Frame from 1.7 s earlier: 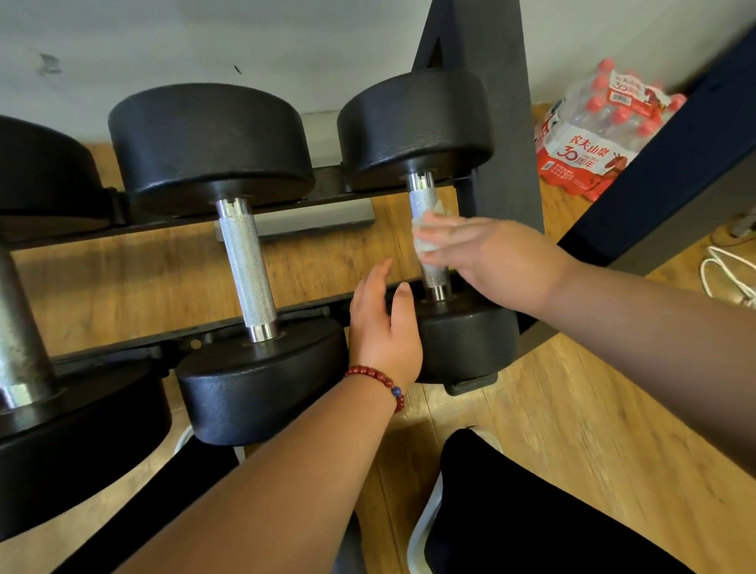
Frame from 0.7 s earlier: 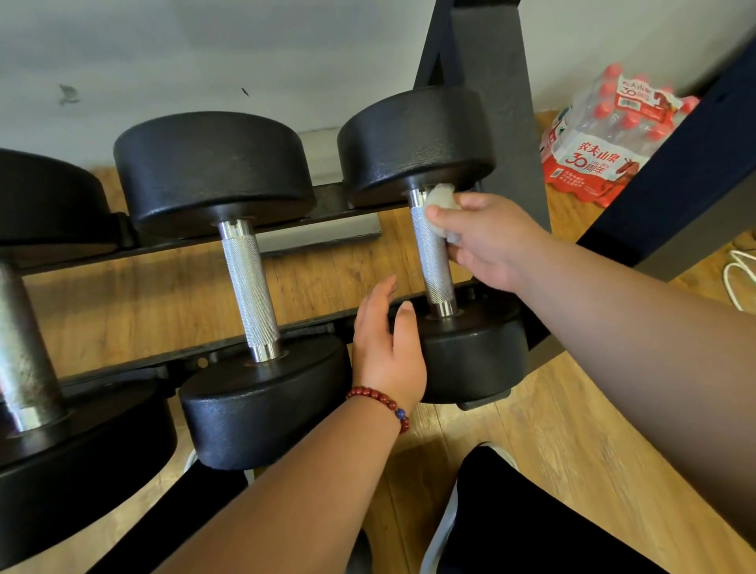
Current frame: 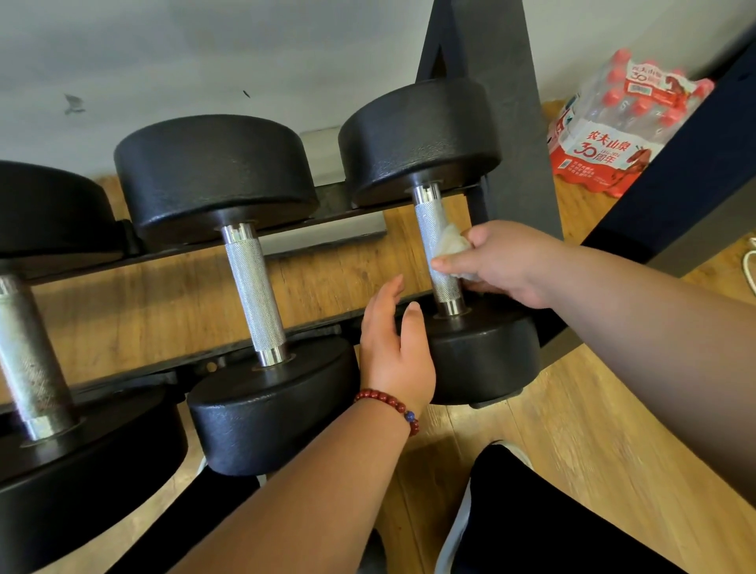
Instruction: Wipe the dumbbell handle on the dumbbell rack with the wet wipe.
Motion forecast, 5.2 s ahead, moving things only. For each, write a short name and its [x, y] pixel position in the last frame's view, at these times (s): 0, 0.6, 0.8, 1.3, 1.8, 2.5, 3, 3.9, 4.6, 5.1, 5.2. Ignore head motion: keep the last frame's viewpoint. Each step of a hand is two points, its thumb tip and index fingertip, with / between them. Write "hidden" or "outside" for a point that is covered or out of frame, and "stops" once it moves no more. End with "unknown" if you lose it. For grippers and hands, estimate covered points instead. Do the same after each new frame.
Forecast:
white wet wipe: [452, 247] [450, 246] [448, 258] [452, 249] [462, 266] [463, 278] [459, 266] [455, 222] [465, 227] [419, 240] [404, 235]
left hand: [407, 302]/[401, 269] [407, 302]/[401, 270] [407, 302]/[401, 269] [409, 302]/[403, 269] [409, 302]/[403, 269] [407, 302]/[400, 269] [409, 302]/[402, 270] [407, 302]/[403, 270] [411, 259]/[396, 230] [398, 235]/[400, 230] [380, 228]/[380, 224]
right hand: [422, 267]/[439, 264] [422, 260]/[427, 248] [418, 229]/[420, 243] [414, 261]/[420, 243] [427, 276]/[437, 264] [426, 289]/[441, 270] [421, 284]/[435, 261] [422, 220]/[429, 212] [466, 222]/[459, 201] [459, 231]/[457, 197] [463, 241]/[460, 201]

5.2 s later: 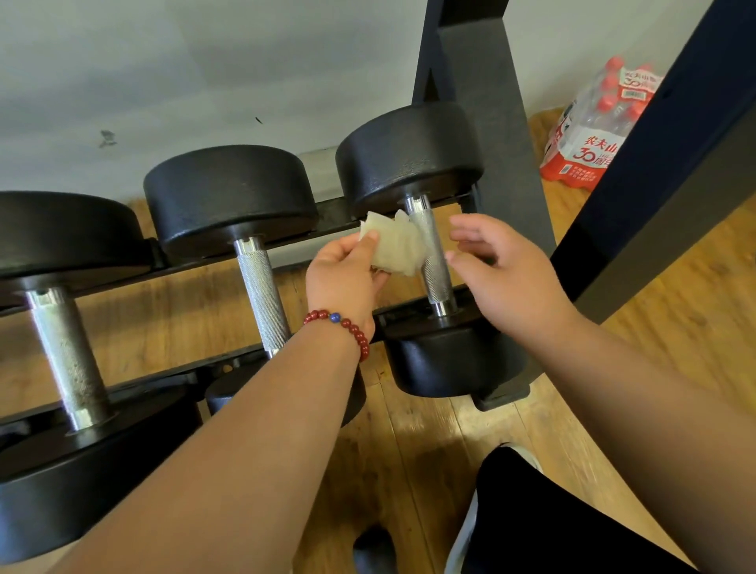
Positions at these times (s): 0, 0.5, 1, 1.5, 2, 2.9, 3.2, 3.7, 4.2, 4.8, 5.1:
white wet wipe: [396, 243] [410, 230] [412, 212] [409, 211] [419, 229] [414, 208] [423, 235] [414, 209] [418, 221] [430, 278] [430, 266]
left hand: [374, 236]/[373, 234] [401, 215]/[414, 223] [424, 200]/[430, 219] [426, 205]/[426, 219] [439, 236]/[436, 243] [439, 203]/[439, 213] [444, 240]/[444, 247] [439, 213]/[442, 224] [447, 227]/[447, 235] [459, 285]/[453, 291] [452, 275]/[439, 265]
right hand: [447, 246]/[444, 210] [455, 272]/[444, 251] [459, 274]/[441, 263] [458, 278]/[445, 265] [454, 293]/[450, 279] [467, 286]/[464, 271] [467, 286]/[463, 271] [468, 286]/[462, 270] [468, 285]/[462, 270] [473, 284]/[467, 269] [479, 291]/[468, 282]

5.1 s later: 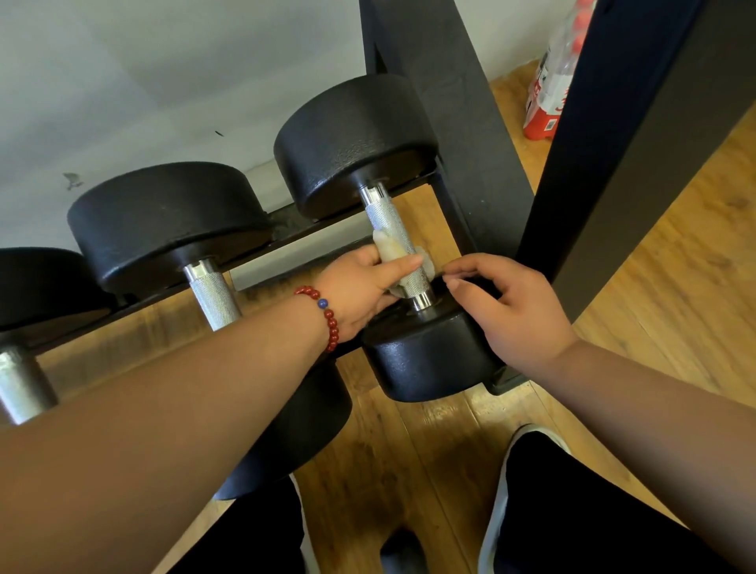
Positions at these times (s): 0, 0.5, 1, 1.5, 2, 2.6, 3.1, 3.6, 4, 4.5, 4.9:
white wet wipe: [399, 258] [410, 279] [396, 276] [407, 279] [384, 276] [354, 303] [234, 425] [177, 437] [119, 440] [159, 426] [104, 415]
left hand: [422, 264]/[412, 254] [428, 284]/[426, 274] [438, 288]/[414, 283] [447, 287]/[420, 278] [421, 280]/[392, 277] [334, 341]/[350, 258] [218, 473]/[221, 372] [173, 476]/[163, 393] [122, 447]/[111, 399] [108, 427]/[135, 408] [78, 421]/[115, 393]
right hand: [450, 278]/[439, 269] [449, 278]/[437, 271] [451, 277]/[438, 270] [450, 278]/[437, 269] [449, 279]/[435, 273] [404, 322]/[403, 279] [269, 462]/[279, 386] [218, 470]/[218, 402] [143, 429]/[134, 352] [159, 382]/[171, 378] [91, 419]/[97, 382]

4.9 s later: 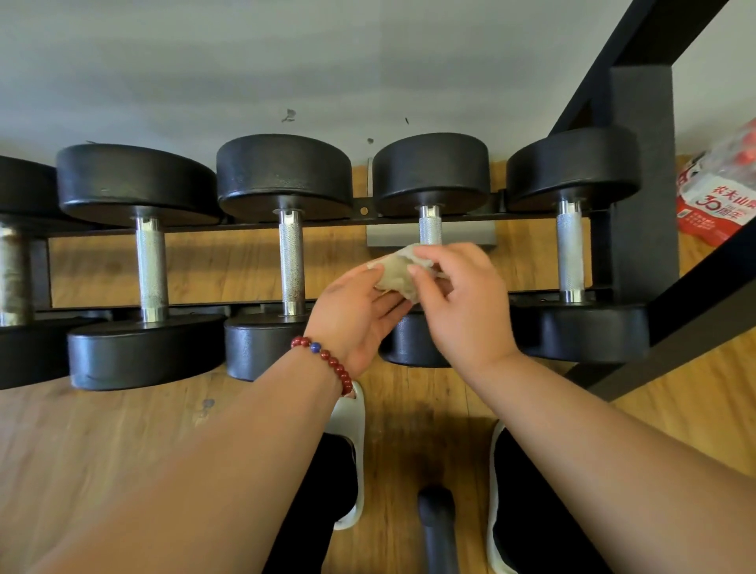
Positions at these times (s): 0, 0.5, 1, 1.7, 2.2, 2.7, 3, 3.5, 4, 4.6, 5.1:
white wet wipe: [402, 271] [406, 270] [425, 284] [428, 249] [420, 262] [424, 229] [424, 227] [422, 263] [420, 231] [426, 228] [417, 239]
left hand: [380, 269]/[394, 264] [389, 268]/[401, 261] [404, 271]/[411, 261] [410, 279]/[400, 264] [408, 287]/[407, 266] [407, 290]/[405, 266] [408, 290]/[404, 266] [428, 294]/[411, 263] [409, 287]/[403, 262] stops
right hand: [416, 266]/[415, 249] [413, 262]/[425, 226] [423, 269]/[422, 263] [446, 260]/[418, 239] [471, 287]/[425, 268] [449, 265]/[421, 238] [463, 256]/[421, 231] [469, 286]/[422, 271] [461, 253]/[420, 232] [466, 246]/[429, 228] [442, 244]/[411, 224]

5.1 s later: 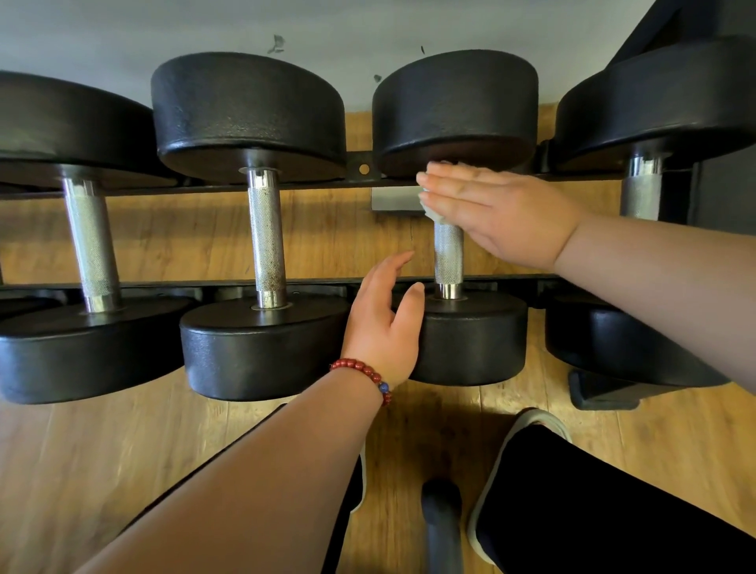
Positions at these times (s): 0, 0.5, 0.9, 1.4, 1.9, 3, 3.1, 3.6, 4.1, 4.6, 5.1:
white wet wipe: [432, 209] [437, 240] [435, 263] [435, 269] [437, 233] [454, 232] [453, 235] [461, 199] [457, 209] [459, 230] [453, 234]
right hand: [464, 217]/[425, 190] [473, 268]/[430, 261] [493, 264]/[433, 271] [480, 279]/[428, 286] [451, 258]/[425, 225] [465, 201]/[472, 206] [454, 205]/[474, 200] [448, 183]/[458, 176] [443, 198]/[458, 193] [444, 217]/[458, 214] [441, 208]/[458, 208]

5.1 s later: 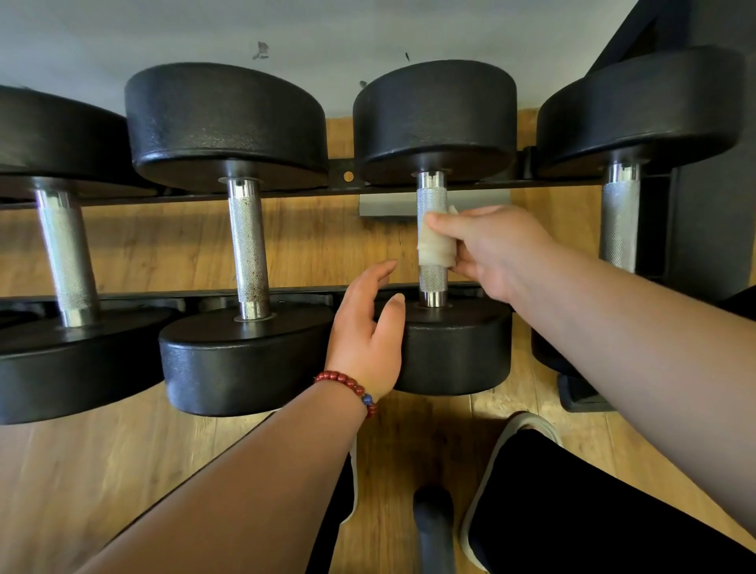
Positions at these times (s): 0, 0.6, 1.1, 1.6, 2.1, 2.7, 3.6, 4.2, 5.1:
white wet wipe: [437, 241] [436, 219] [440, 281] [443, 285] [450, 284] [439, 208] [451, 232] [426, 235] [412, 226]
left hand: [396, 292]/[397, 256] [396, 292]/[397, 255] [396, 292]/[398, 257] [395, 291]/[397, 257] [396, 292]/[397, 257] [396, 292]/[396, 256] [397, 291]/[398, 255] [399, 225]/[415, 219] [401, 200]/[419, 213]
right hand: [423, 215]/[441, 215] [422, 203]/[440, 201] [418, 267]/[441, 247] [420, 288]/[435, 280] [420, 273]/[435, 262] [417, 198]/[429, 187] [442, 210]/[457, 213] [452, 201]/[425, 204] [449, 278]/[453, 258]

